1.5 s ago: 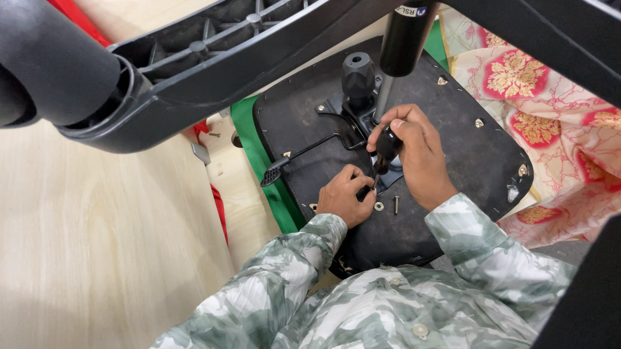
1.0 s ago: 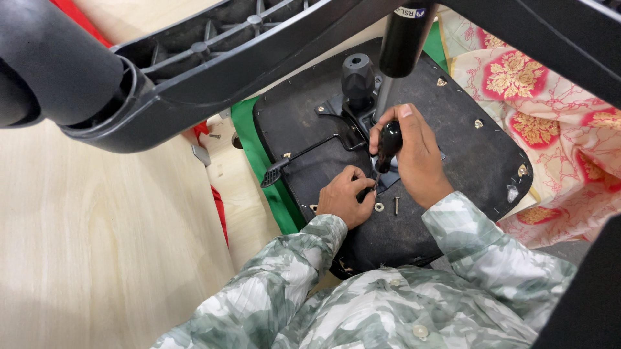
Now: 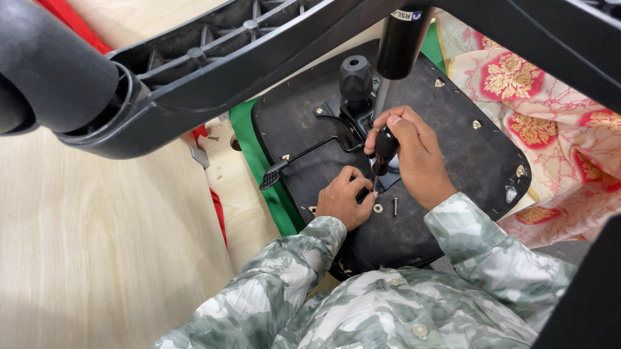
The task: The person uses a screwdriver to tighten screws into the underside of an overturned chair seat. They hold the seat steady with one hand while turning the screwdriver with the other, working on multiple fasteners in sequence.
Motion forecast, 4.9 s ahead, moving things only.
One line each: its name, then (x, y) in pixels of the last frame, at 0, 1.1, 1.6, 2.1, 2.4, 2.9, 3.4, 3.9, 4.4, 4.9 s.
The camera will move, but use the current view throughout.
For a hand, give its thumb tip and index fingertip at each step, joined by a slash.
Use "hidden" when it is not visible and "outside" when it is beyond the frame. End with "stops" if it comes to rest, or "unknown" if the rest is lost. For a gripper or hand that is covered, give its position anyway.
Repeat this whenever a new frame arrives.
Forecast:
right hand: (395, 119)/(378, 126) (398, 119)/(380, 126) (390, 134)/(371, 130) (403, 122)/(381, 126) (390, 126)/(392, 123) (393, 128)/(383, 126) (404, 116)/(382, 123) (386, 126)/(374, 133) (398, 123)/(377, 137) (404, 116)/(390, 124)

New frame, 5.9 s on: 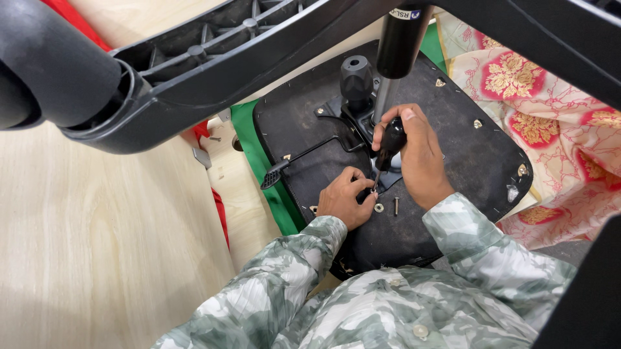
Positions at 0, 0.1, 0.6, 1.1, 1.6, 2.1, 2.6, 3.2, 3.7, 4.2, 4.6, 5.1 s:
right hand: (408, 113)/(386, 122) (399, 120)/(393, 118) (396, 127)/(380, 123) (399, 116)/(375, 122) (386, 123)/(375, 124) (400, 122)/(377, 128) (385, 126)/(385, 122) (402, 125)/(375, 127) (387, 126)/(383, 123) (402, 125)/(382, 125) (399, 114)/(380, 120) (385, 127)/(371, 125)

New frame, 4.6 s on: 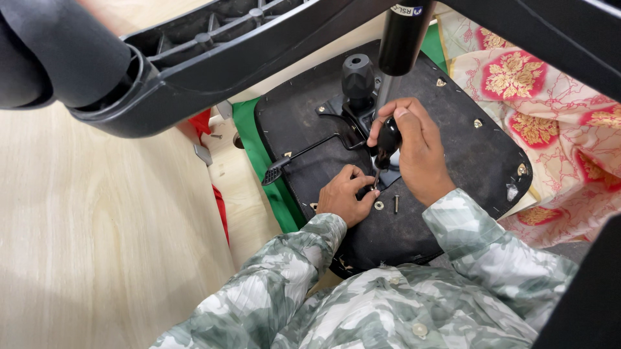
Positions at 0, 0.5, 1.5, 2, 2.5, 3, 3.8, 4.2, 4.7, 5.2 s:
right hand: (403, 112)/(384, 117) (389, 124)/(375, 122) (389, 118)/(389, 114) (403, 116)/(385, 112) (399, 110)/(385, 115) (384, 123)/(367, 124) (399, 103)/(378, 113) (381, 122)/(376, 118) (392, 125)/(369, 126) (398, 109)/(380, 116)

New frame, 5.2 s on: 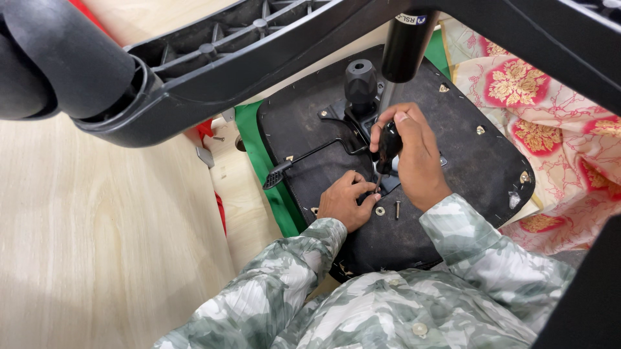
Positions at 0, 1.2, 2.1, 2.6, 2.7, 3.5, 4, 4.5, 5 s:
black-handled screwdriver: (387, 151) (377, 152) (376, 160) (376, 148) (380, 146) (390, 141) (390, 143) (383, 147) (390, 142)
right hand: (402, 115)/(384, 121) (380, 122)/(375, 131) (357, 152)/(365, 148) (375, 116)/(382, 118) (380, 115)/(384, 114) (406, 108)/(383, 113) (402, 113)/(391, 116) (394, 118)/(375, 125) (404, 105)/(398, 109)

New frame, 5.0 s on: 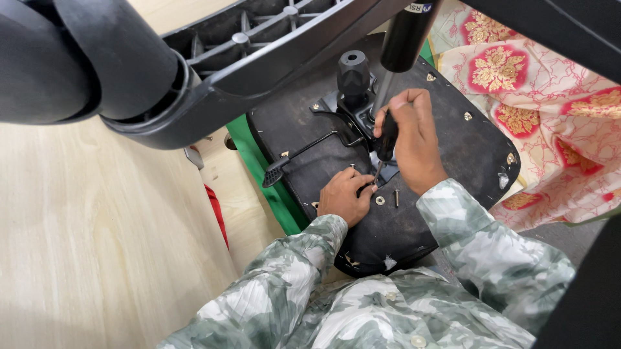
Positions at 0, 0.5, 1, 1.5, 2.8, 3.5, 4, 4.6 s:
black-handled screwdriver: (387, 140) (392, 144) (384, 145) (383, 148) (379, 150) (378, 151) (374, 152) (387, 145)
right hand: (400, 102)/(394, 105) (406, 115)/(392, 113) (399, 111)/(378, 119) (397, 109)/(382, 117) (390, 113)/(380, 119) (388, 116)/(372, 126) (377, 127)/(364, 126) (404, 102)/(388, 112)

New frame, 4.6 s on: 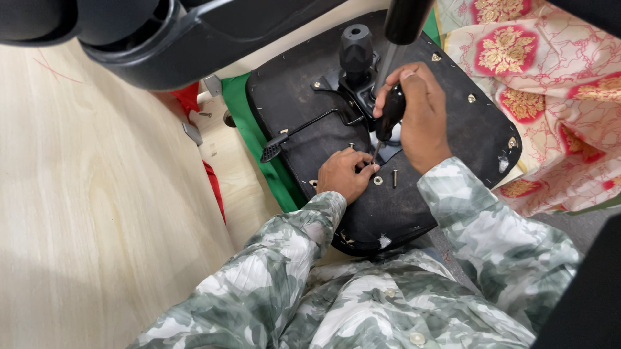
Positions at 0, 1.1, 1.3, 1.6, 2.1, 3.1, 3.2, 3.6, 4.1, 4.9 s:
right hand: (408, 71)/(391, 82) (386, 92)/(391, 90) (393, 102)/(377, 103) (399, 91)/(380, 93) (391, 94)/(371, 103) (404, 84)/(389, 94) (408, 81)/(389, 96) (414, 71)/(393, 88) (383, 98)/(371, 98) (399, 87)/(388, 95)

